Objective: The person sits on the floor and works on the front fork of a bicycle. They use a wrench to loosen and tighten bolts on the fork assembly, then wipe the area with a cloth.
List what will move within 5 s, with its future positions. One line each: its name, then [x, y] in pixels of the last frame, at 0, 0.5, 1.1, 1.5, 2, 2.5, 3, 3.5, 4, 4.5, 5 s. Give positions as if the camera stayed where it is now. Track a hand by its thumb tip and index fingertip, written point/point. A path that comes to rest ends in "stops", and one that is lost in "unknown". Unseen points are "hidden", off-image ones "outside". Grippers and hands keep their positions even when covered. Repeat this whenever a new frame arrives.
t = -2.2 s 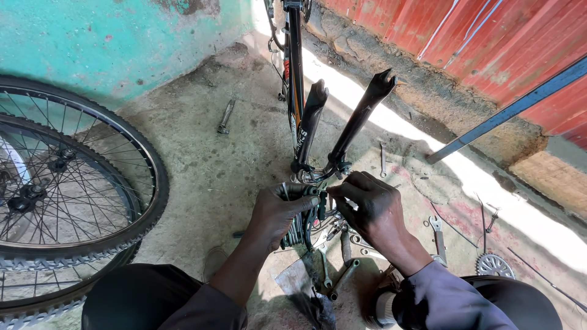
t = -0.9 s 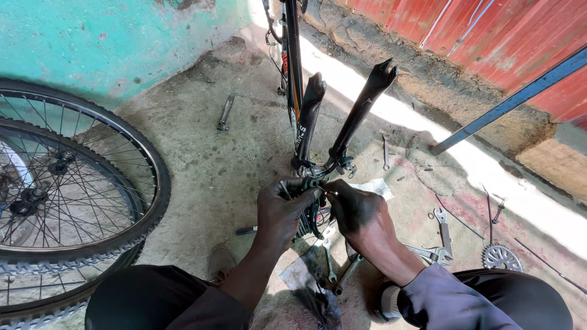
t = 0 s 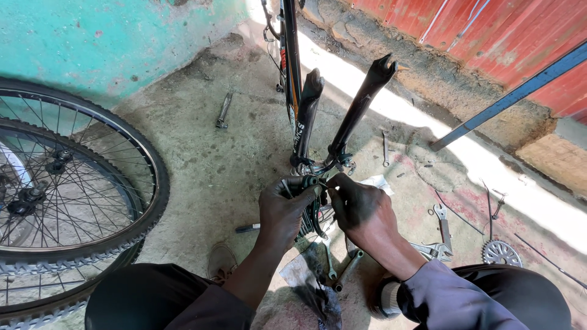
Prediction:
right hand: [334, 193]/[331, 188] [336, 192]/[334, 187] [339, 190]/[333, 183] [336, 190]/[324, 178] [334, 191]/[322, 177] [331, 188]/[319, 181] [331, 184]/[323, 181] [332, 185]/[326, 187] [330, 182]/[325, 183] [334, 176]/[329, 177] [337, 181]/[332, 181]

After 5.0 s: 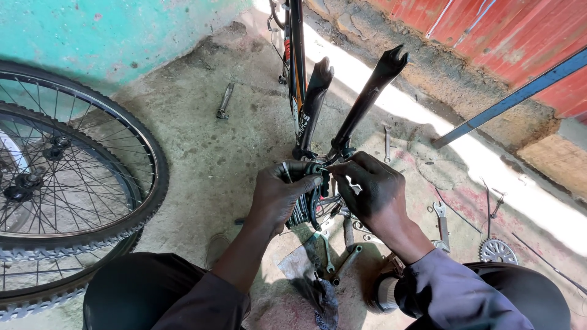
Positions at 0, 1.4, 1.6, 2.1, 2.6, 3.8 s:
right hand: [339, 175]/[335, 175] [340, 178]/[335, 180] [339, 179]/[333, 178] [336, 188]/[340, 188] [333, 190]/[329, 189] [332, 189]/[332, 184]

